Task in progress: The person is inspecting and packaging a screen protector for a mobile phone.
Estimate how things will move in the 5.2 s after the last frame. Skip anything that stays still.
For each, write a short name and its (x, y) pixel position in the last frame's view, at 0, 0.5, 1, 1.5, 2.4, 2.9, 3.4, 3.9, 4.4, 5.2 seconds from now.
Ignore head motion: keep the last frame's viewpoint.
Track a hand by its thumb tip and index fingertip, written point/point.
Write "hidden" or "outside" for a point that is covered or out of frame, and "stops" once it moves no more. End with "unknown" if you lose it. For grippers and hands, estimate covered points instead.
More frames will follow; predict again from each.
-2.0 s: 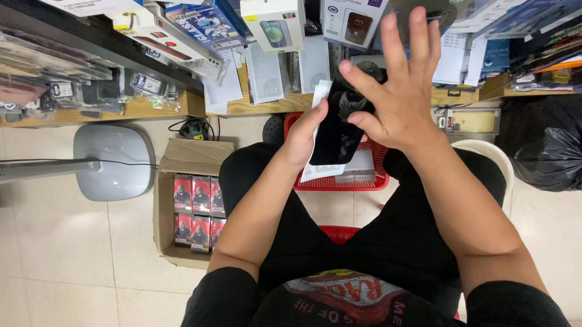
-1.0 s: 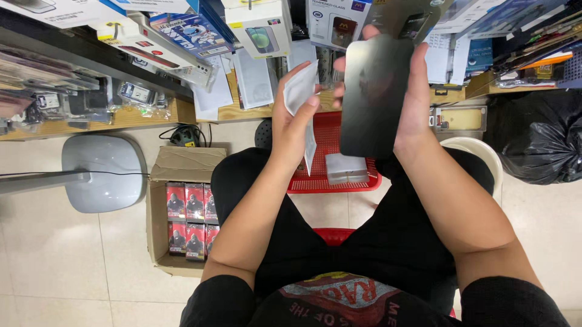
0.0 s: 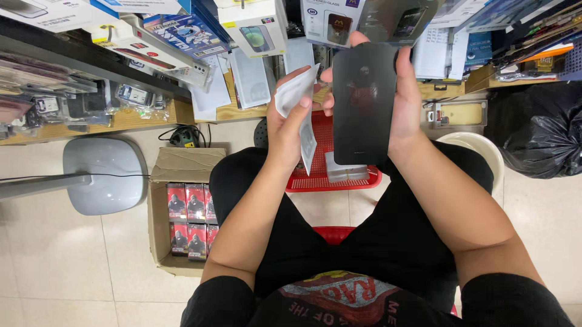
black screen protector: (364, 104) (365, 94) (289, 109) (284, 108) (321, 127) (323, 123) (321, 128) (321, 134) (309, 109) (247, 81)
white paper sleeve: (301, 113) (323, 143) (292, 150) (287, 152) (303, 145) (304, 140) (304, 149) (304, 149) (293, 139) (248, 119)
gray cleaning cloth: (350, 71) (350, 71) (350, 71) (355, 74) (349, 82) (365, 76) (360, 84) (332, 94) (378, 58) (276, 169)
left hand: (308, 98)/(305, 70) (310, 94)/(345, 87) (253, 87)/(304, 68) (249, 83)/(304, 73) (306, 103)/(340, 102) (306, 111)/(305, 60) (303, 108)/(310, 58) (300, 100)/(305, 53) (282, 93)/(298, 50) (205, 73)/(249, 35)
right hand: (405, 51)/(350, 35) (423, 43)/(380, 22) (368, 56)/(369, 62) (354, 81)/(352, 80) (332, 69)/(343, 58) (341, 64)/(363, 63) (329, 79)/(338, 67) (352, 79)/(322, 75) (382, 48)/(376, 35) (289, 165)/(275, 153)

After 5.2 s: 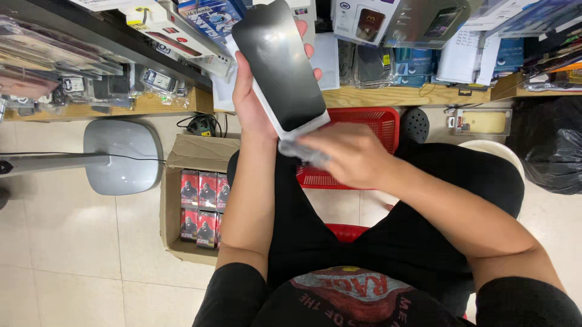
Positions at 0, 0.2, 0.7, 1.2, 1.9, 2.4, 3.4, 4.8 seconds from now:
black screen protector: (278, 66) (298, 72) (331, 123) (280, 61) (335, 83) (401, 98) (325, 91) (321, 65)
white paper sleeve: (276, 104) (285, 105) (331, 148) (279, 106) (317, 84) (328, 101) (317, 148) (313, 147)
gray cleaning cloth: (305, 153) (347, 87) (331, 66) (325, 147) (388, 90) (447, 104) (391, 58) (319, 103)
left hand: (239, 55)/(284, 21) (269, 58)/(294, 31) (322, 69)/(324, 32) (241, 50)/(285, 19) (324, 74)/(327, 27) (306, 63)/(350, 56) (295, 66)/(345, 53) (293, 69)/(350, 67)
right hand: (312, 153)/(301, 139) (362, 63)/(354, 43) (321, 84)/(319, 66) (328, 145)/(315, 130) (390, 66)/(384, 41) (458, 71)/(415, 27) (404, 49)/(417, 5) (317, 114)/(307, 104)

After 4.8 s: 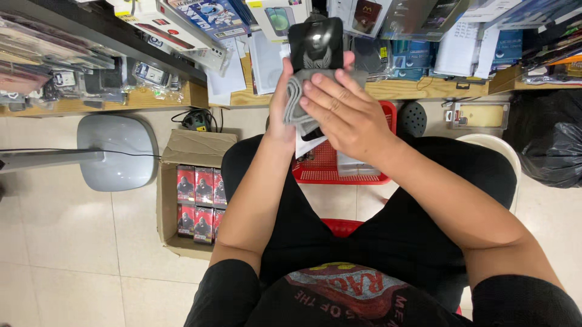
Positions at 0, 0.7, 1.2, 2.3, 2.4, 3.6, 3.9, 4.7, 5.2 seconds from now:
black screen protector: (316, 59) (347, 99) (343, 119) (287, 66) (295, 68) (347, 86) (352, 91) (408, 75) (391, 87)
white paper sleeve: (307, 144) (320, 132) (323, 146) (291, 129) (293, 130) (333, 153) (333, 152) (321, 93) (320, 88)
gray cleaning cloth: (314, 98) (386, 24) (356, 59) (386, 53) (388, 53) hidden hidden (382, 42) (382, 42)
left hand: (286, 63)/(345, 60) (326, 78)/(352, 50) (330, 90)/(351, 72) (251, 49)/(301, 18) (262, 53)/(313, 22) (312, 63)/(374, 50) (318, 68)/(377, 62) (324, 67)/(332, 53) (322, 64)/(320, 49)
right hand: (312, 109)/(301, 99) (397, 38)/(396, 15) (355, 72)/(355, 57) (398, 34)/(395, 28) (391, 39)/(396, 33) (409, 35)/(387, 42) (415, 62)/(393, 29) (447, 59)/outside (422, 74)/(401, 17)

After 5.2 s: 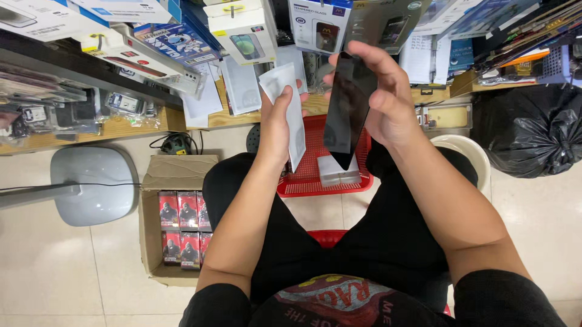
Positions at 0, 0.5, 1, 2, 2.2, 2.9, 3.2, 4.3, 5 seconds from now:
black screen protector: (349, 109) (349, 99) (365, 79) (338, 77) (332, 79) (320, 128) (329, 128) (349, 93) (310, 112)
white paper sleeve: (289, 111) (289, 110) (285, 107) (256, 108) (251, 108) (283, 149) (293, 155) (303, 104) (269, 104)
left hand: (287, 90)/(286, 74) (289, 89)/(288, 74) (293, 93)/(273, 63) (275, 119)/(232, 62) (269, 118)/(223, 66) (330, 163)/(273, 103) (342, 166)/(294, 118) (328, 130)/(312, 62) (286, 104)/(268, 42)
right hand: (372, 97)/(350, 46) (369, 66)/(358, 38) (413, 43)/(388, 18) (396, 89)/(407, 12) (387, 94)/(405, 16) (330, 132)/(314, 62) (325, 125)/(320, 59) (363, 127)/(423, 23) (320, 172)/(325, 136)

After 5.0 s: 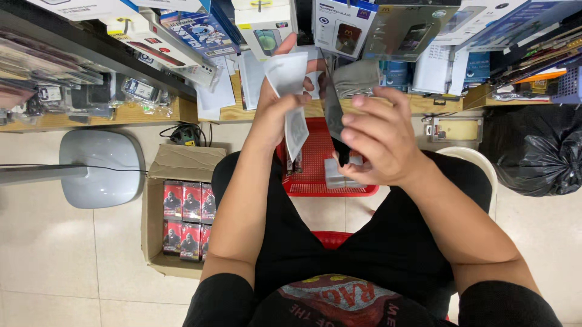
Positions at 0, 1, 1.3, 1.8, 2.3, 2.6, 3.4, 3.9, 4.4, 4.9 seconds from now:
black screen protector: (333, 107) (407, 81) (420, 77) (419, 81) (436, 70) (437, 69) (418, 78) (416, 69) (402, 70) (394, 72)
white paper sleeve: (290, 98) (299, 104) (305, 105) (321, 103) (332, 106) (341, 111) (345, 137) (351, 159) (352, 155) (355, 145)
left hand: (306, 99)/(294, 37) (297, 98)/(299, 52) (302, 93)/(315, 69) (319, 90)/(320, 83) (337, 105)/(318, 115) (344, 114)/(327, 119) (356, 137)/(328, 134) (351, 116)/(356, 134) (346, 107)/(358, 122) (343, 107)/(340, 111)
right hand: (337, 168)/(345, 132) (458, 50)/(411, 24) (453, 50)/(400, 35) (453, 50)/(400, 33) (491, 45)/(431, 23) (491, 46)/(430, 23) (465, 53)/(409, 29) (466, 35)/(410, 21) (444, 48)/(393, 26) (436, 54)/(387, 29)

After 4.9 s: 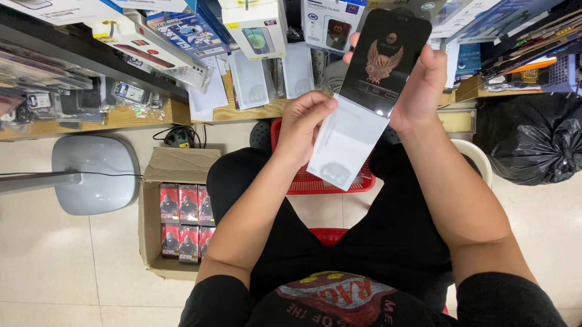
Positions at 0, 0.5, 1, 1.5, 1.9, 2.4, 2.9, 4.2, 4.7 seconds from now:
black screen protector: (384, 67) (358, 72) (333, 78) (339, 83) (346, 88) (355, 94) (361, 82) (383, 72) (352, 77)
white paper sleeve: (347, 143) (340, 135) (325, 121) (323, 117) (329, 118) (326, 120) (325, 124) (336, 132) (334, 119)
left hand: (334, 104)/(332, 108) (321, 95)/(320, 101) (305, 84)/(305, 88) (315, 84)/(314, 87) (328, 108)/(325, 92) (328, 114)/(327, 99) (327, 115)/(327, 101) (327, 105)/(324, 107) (317, 93)/(316, 98)
right hand: (424, 48)/(375, 24) (391, 76)/(367, 22) (335, 104)/(330, 74) (343, 88)/(338, 83) (354, 81)/(345, 76) (352, 90)/(348, 94) (376, 65)/(372, 61) (405, 71)/(379, 22) (352, 109)/(340, 61)

